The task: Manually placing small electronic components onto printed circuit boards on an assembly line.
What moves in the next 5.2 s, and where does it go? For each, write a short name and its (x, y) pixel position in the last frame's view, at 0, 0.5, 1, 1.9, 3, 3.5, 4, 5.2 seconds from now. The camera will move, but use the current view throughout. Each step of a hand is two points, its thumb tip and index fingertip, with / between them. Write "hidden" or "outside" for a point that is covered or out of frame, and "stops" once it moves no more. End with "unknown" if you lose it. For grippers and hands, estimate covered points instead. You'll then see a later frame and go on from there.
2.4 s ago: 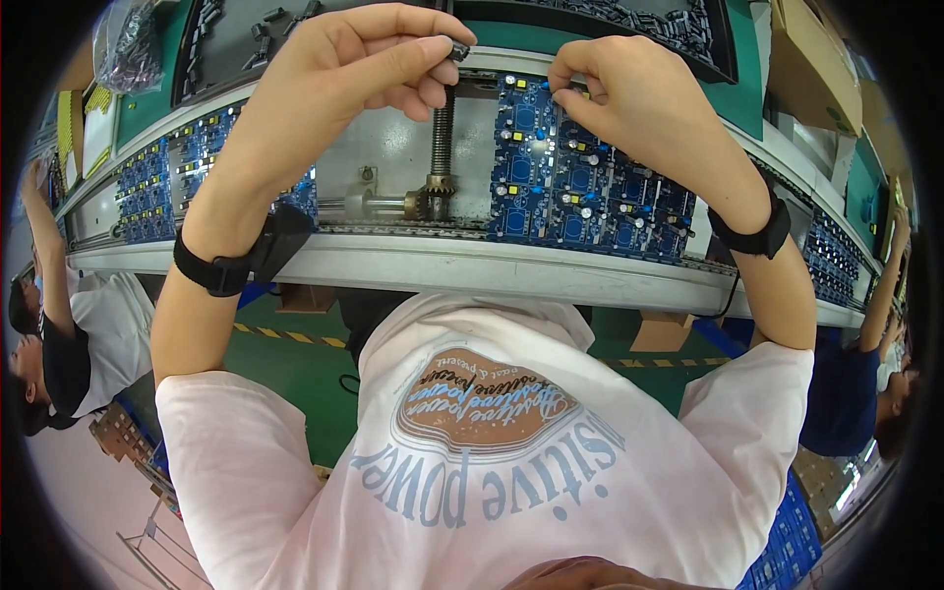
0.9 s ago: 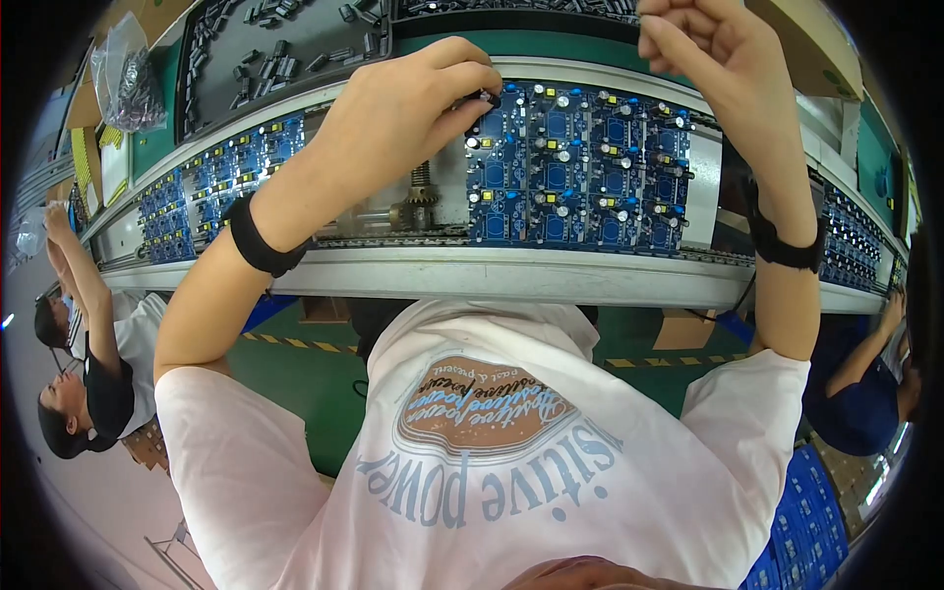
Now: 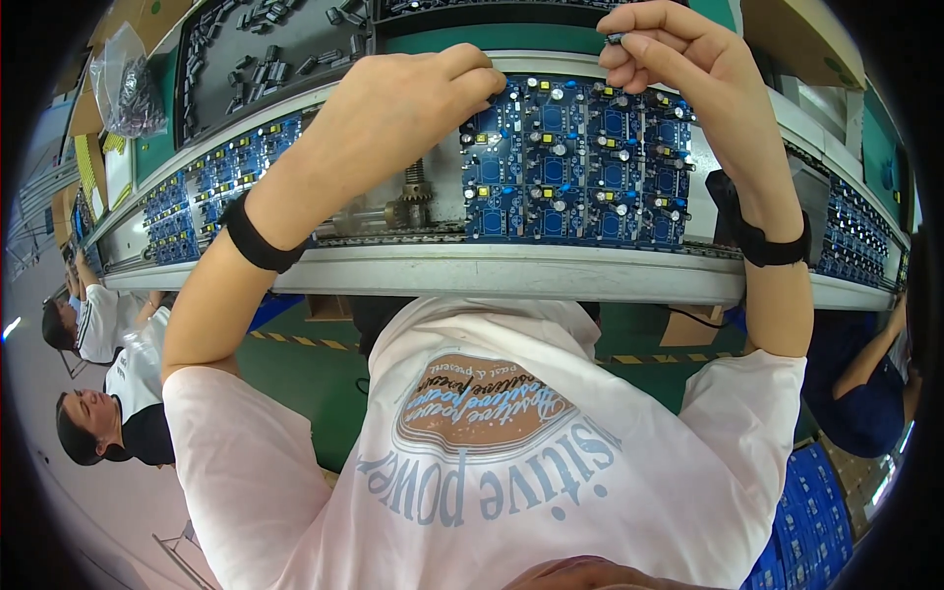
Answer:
black cylindrical capacitor: hidden hidden hidden (437, 96) (492, 155) (502, 148) (505, 147) (499, 134)
small dark capacitor: (614, 38) (591, 61) (531, 143) hidden hidden hidden hidden hidden
small dark capacitor: hidden hidden hidden hidden (630, 49) (638, 69) (626, 63) (551, 186)
left hand: (471, 103)/(486, 86) (320, 21)/(326, 3) (331, 24)/outside (419, 107)/(442, 87) (489, 162)/(493, 141) (496, 157)/(502, 131) (498, 157)/(499, 135) (411, 106)/(423, 84)
right hand: (627, 34)/(606, 32) (608, 63)/(588, 54) (541, 135)/(537, 122) (551, 79)/(541, 68) (705, 84)/(700, 71) (711, 107)/(708, 96) (727, 116)/(720, 102) (561, 185)/(558, 173)

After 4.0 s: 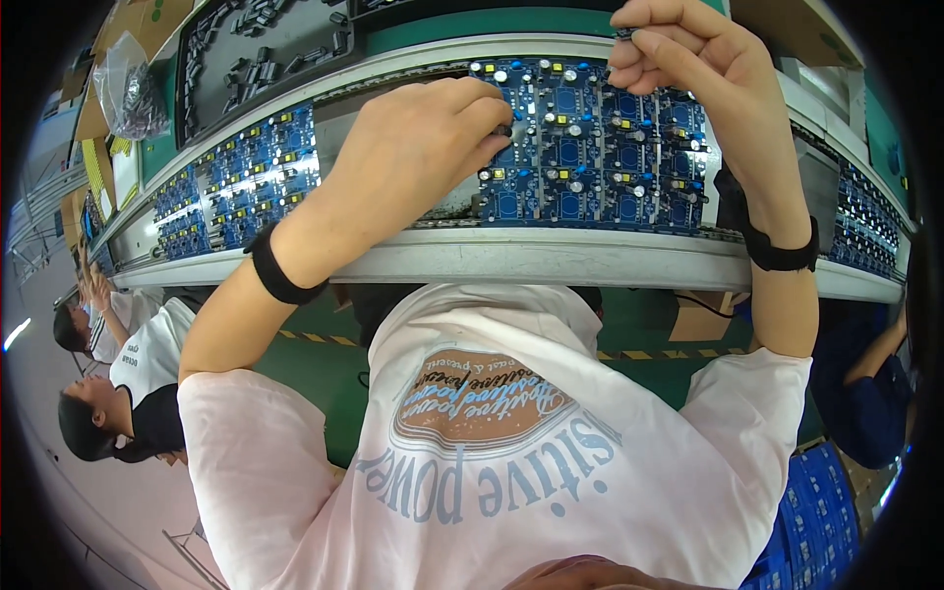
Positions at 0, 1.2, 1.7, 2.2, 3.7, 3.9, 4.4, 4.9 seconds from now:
blue circuit board panel: (593, 142) (593, 142) (593, 142) (593, 142) (703, 158) (759, 170) (825, 194) (825, 194)
black cylindrical capacitor: (476, 68) (476, 68) (476, 68) (476, 68) (627, 78) hidden hidden hidden
black cylindrical capacitor: (504, 131) (497, 117) (497, 117) (497, 117) (621, 125) hidden hidden hidden
black cylindrical capacitor: hidden (428, 88) (457, 124) (519, 180) (624, 176) hidden hidden hidden
small dark capacitor: (622, 32) (556, 172) (554, 170) hidden hidden hidden hidden hidden
left hand: (499, 142)/(500, 120) (404, 91)/(417, 69) (440, 128)/(475, 112) (504, 179)/(522, 156) (380, 199)/(384, 173) (375, 221)/(374, 194) (379, 230)/(373, 202) (377, 236)/(372, 219)
right hand: (736, 86)/(726, 69) (567, 171)/(563, 158) (560, 170)/(559, 158) (613, 207)/(609, 191) (611, 252)/(609, 215) (686, 227)/(688, 212) (799, 125)/(793, 122) unknown

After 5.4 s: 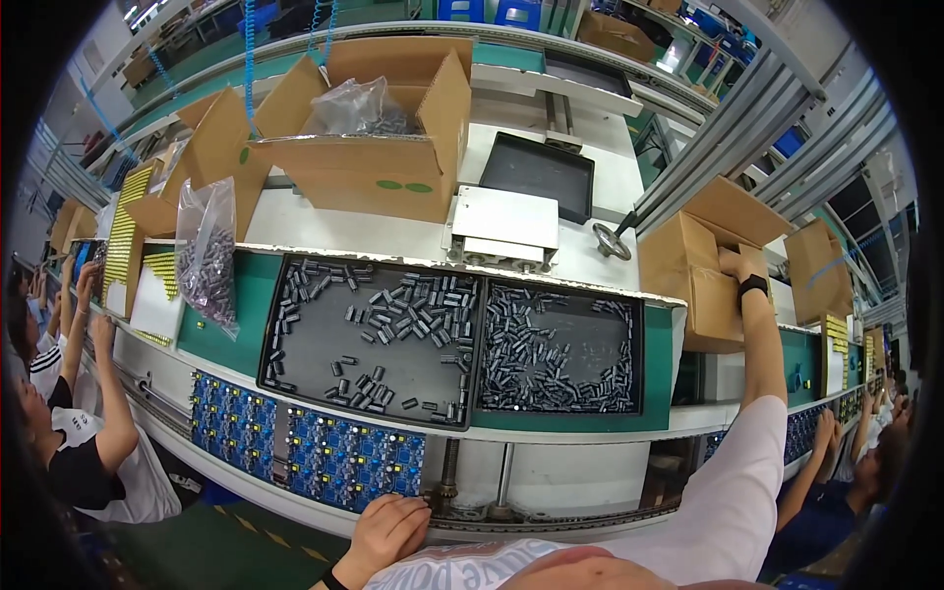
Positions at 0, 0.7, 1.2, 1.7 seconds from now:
clear bag of capacitors: hidden (745, 235) (817, 238) (446, 533)
left hand: (424, 521)/(428, 510) (412, 514)/(419, 512) (411, 531)/(416, 529) (402, 504)/(373, 442)
right hand: (710, 261)/(719, 248) (769, 217)/(769, 227) (886, 219)/(873, 201) (523, 535)/(498, 471)

